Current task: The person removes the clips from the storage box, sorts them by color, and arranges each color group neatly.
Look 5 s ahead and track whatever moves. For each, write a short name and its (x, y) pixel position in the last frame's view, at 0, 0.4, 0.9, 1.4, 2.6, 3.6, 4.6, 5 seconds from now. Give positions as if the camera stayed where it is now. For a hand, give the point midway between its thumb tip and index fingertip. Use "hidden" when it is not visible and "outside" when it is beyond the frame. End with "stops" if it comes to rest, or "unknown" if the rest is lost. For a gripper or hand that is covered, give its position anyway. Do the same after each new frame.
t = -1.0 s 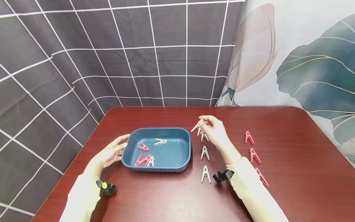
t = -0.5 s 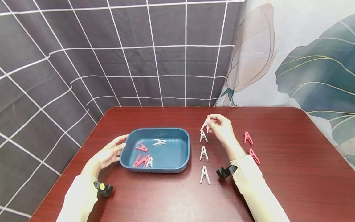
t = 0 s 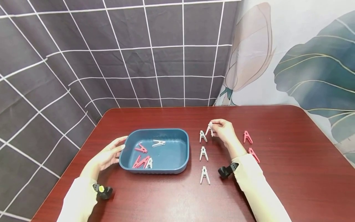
white clothespin: (210, 129) (213, 133) (213, 135) (214, 136) hidden (213, 136) stops
right hand: (214, 124) (216, 128) (217, 131) (218, 131) (197, 120) (167, 133) (163, 145) (163, 146)

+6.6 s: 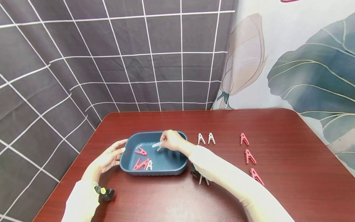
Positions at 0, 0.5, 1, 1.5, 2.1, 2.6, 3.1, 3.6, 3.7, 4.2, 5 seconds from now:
white clothespin: (159, 145) (164, 138) (176, 134) (191, 136) (209, 143) (214, 152) (215, 155) stops
right hand: (163, 144) (168, 137) (180, 133) (194, 133) (213, 138) (215, 148) (216, 152) (217, 152) (217, 152) (215, 148) (180, 143)

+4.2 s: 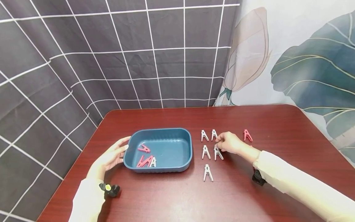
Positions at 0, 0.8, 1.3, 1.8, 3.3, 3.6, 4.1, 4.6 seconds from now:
white clothespin: (153, 162) (153, 162) (153, 162) (153, 162) (152, 161) (151, 161) (152, 158) (163, 151)
right hand: (219, 145) (183, 140) (164, 145) (155, 153) (155, 162) (153, 162) (154, 156) (165, 149)

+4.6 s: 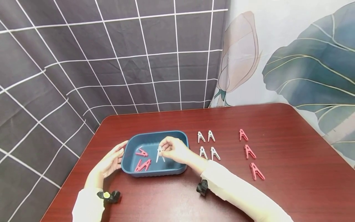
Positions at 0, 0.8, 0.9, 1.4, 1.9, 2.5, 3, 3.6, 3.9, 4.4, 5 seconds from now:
white clothespin: (160, 154) (188, 152) (191, 153) (206, 159) (216, 166) (220, 171) (219, 173) (219, 175) (219, 175) hidden hidden
right hand: (161, 152) (191, 150) (194, 151) (209, 157) (219, 164) (222, 169) (221, 168) (206, 159) (190, 158) (165, 156) (150, 161)

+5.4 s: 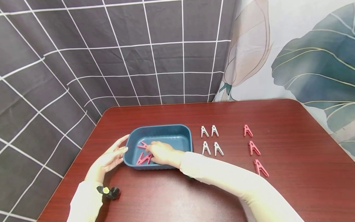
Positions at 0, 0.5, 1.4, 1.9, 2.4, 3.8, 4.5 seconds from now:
pink clothespin: (148, 158) (148, 158) (151, 159) (151, 159) (157, 157) (179, 133) (201, 127)
right hand: (151, 156) (153, 158) (156, 160) (156, 160) (160, 156) (179, 127) (202, 121)

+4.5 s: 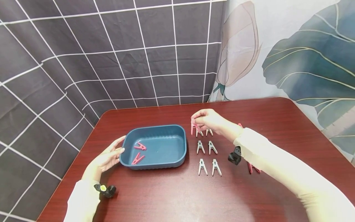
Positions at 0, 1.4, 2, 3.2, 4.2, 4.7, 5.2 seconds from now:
pink clothespin: (194, 126) (238, 123) (250, 125) (250, 130) stops
right hand: (195, 121) (240, 117) (252, 120) (256, 121) (217, 118) (185, 125) (160, 134)

